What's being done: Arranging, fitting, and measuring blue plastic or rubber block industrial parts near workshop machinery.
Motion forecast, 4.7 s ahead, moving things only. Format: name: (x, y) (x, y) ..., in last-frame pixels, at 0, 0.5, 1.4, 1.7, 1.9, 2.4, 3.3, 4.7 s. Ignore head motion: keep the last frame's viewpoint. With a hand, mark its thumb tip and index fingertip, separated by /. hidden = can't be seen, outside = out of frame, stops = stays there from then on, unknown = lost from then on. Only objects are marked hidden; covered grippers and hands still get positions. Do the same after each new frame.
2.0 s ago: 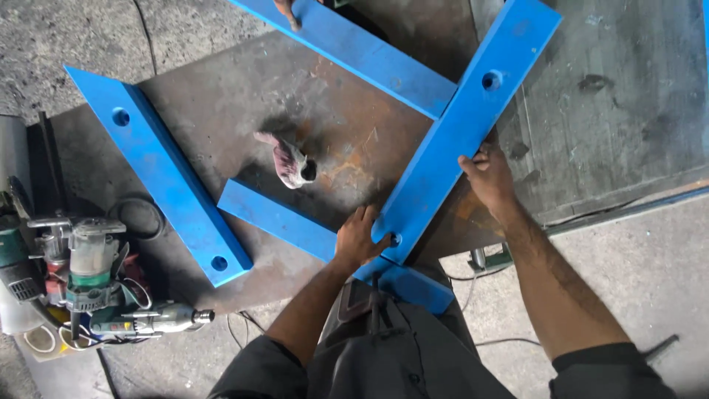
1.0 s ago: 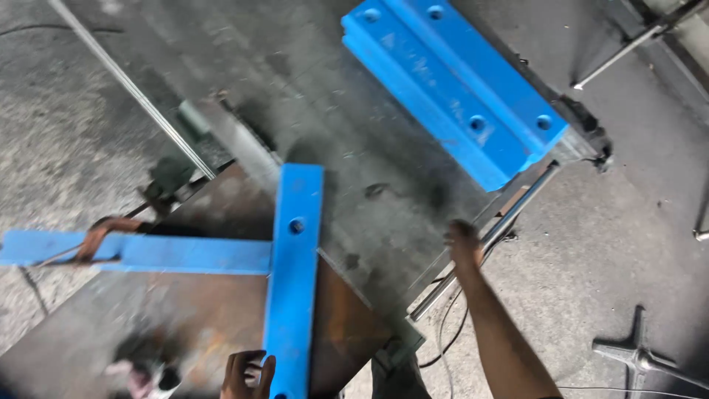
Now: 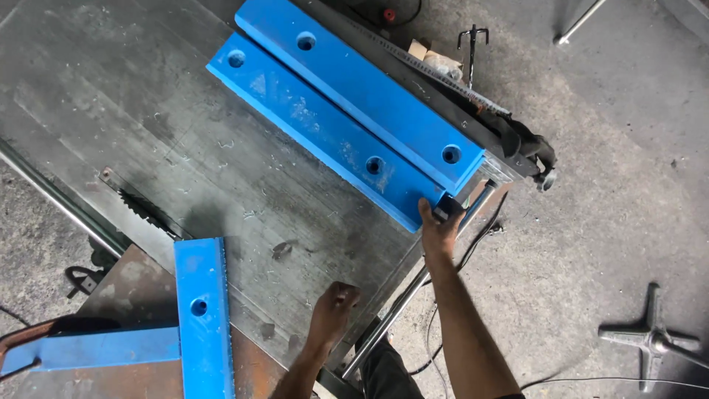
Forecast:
stack of blue plastic bars: (323, 131) (324, 135) (308, 133) (302, 150) (299, 189) (324, 256) (333, 267) (328, 318)
left hand: (356, 291)/(355, 293) (379, 246)/(380, 249) (373, 213)/(366, 214) (360, 241)/(354, 242) (331, 294)/(329, 288) (305, 366)/(296, 355) (318, 391)/(311, 382) outside
right hand: (422, 204)/(442, 202) (422, 208)/(435, 201) (395, 219)/(417, 210) (384, 239)/(405, 226) (360, 307)/(381, 289) (344, 351)/(347, 341) (334, 141)/(351, 130) (380, 191)/(404, 198)

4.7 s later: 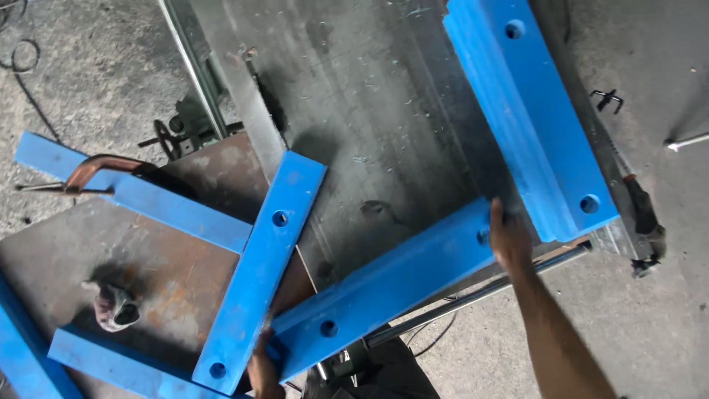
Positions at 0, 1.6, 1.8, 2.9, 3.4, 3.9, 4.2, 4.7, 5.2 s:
blue plastic bar with two holes: (259, 274) (259, 274) (259, 274) (259, 274) (264, 262) (271, 259) (271, 260) (252, 268) (260, 269)
stack of blue plastic bars: (382, 286) (472, 207) (478, 151) (489, 143) stops
left hand: (265, 332)/(270, 326) (461, 193)/(430, 189) (476, 145)/(441, 137) (162, 388)/(157, 378) (181, 379)/(175, 353) (196, 398)/(203, 380) (202, 394)/(204, 372) (199, 392)/(200, 371) (214, 372)/(217, 366)
right hand: (496, 202)/(503, 218) (545, 314)/(529, 306) (526, 264)/(525, 261) (283, 311)/(288, 287) (265, 304)/(275, 295) (264, 275)/(281, 256) (268, 266)/(284, 254) (218, 267)/(238, 244) (220, 263)/(243, 240)

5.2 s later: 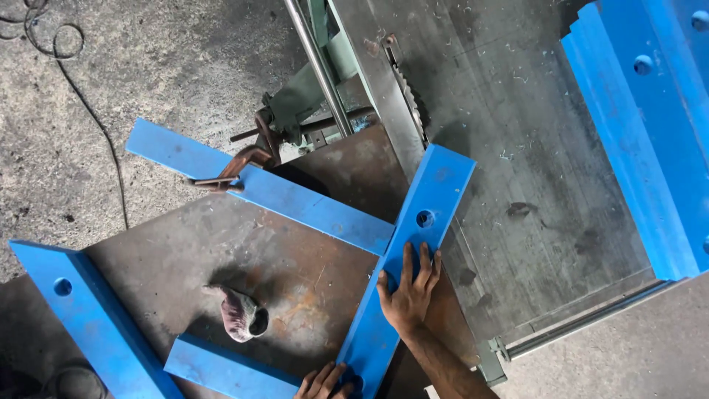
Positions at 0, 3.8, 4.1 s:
left hand: (347, 387)/(349, 381) outside outside
right hand: (381, 272)/(407, 246) (413, 364)/(415, 367) (417, 363)/(417, 366)

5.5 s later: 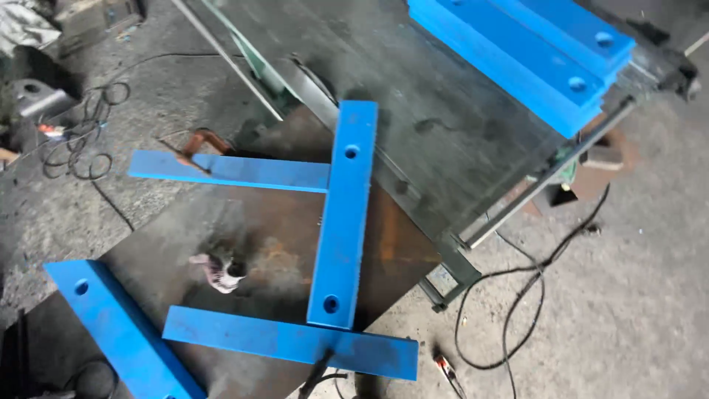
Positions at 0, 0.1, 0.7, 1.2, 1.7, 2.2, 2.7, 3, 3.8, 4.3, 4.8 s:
blue plastic bar with two holes: (345, 216) (345, 216) (346, 210) (352, 196) (351, 184) (351, 182) (347, 202) stops
rusty sliding saw table: (216, 277) (216, 277) (216, 277) (216, 277) (216, 277) (216, 277) (216, 277) (216, 277) (224, 264) stops

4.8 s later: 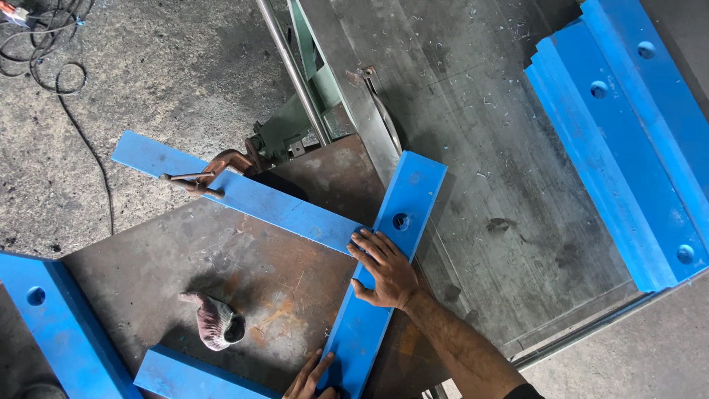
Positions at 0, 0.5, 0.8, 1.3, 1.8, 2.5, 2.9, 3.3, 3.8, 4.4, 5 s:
blue plastic bar with two holes: (378, 277) (376, 273) (374, 270) (371, 263) (365, 255) (365, 252) (364, 249) (360, 241) (356, 235) (352, 225) (337, 209)
rusty sliding saw table: (216, 310) (216, 304) (214, 301) (212, 295) (209, 288) (206, 283) (205, 278) (202, 271) (198, 261) (194, 252) (183, 230)
left hand: (332, 386)/(326, 394) (331, 378)/(334, 366) (330, 373)/(332, 355) (327, 365)/(326, 345) (322, 359)/(323, 348) (319, 354)/(321, 338) (319, 354)/(315, 355) (315, 345)/(307, 350) (313, 340)/(305, 342) (311, 322)/(301, 323) (299, 303)/(290, 301)
right hand: (351, 280)/(350, 245) (350, 274)/(347, 240) (348, 271)/(345, 237) (344, 262)/(341, 228) (341, 253)/(339, 219) (338, 250)/(336, 215) (335, 245)/(334, 210) (331, 236)/(330, 200) (328, 230)/(329, 192) (324, 214)/(324, 178) (312, 191)/(314, 155)

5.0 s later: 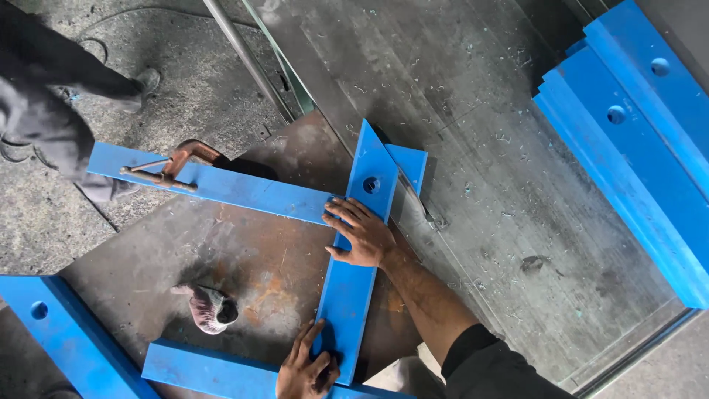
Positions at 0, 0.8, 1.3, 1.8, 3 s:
blue plastic bar with two holes: (354, 255) (328, 216) (326, 219) (323, 202) hidden
rusty sliding saw table: (208, 301) (179, 257) (185, 255) (185, 255) hidden
left hand: (334, 363)/(325, 364) (305, 315)/(296, 314) (302, 320)/(294, 319) (226, 353)/(223, 345) outside
right hand: (329, 250)/(325, 214) (309, 232)/(317, 210) outside outside outside

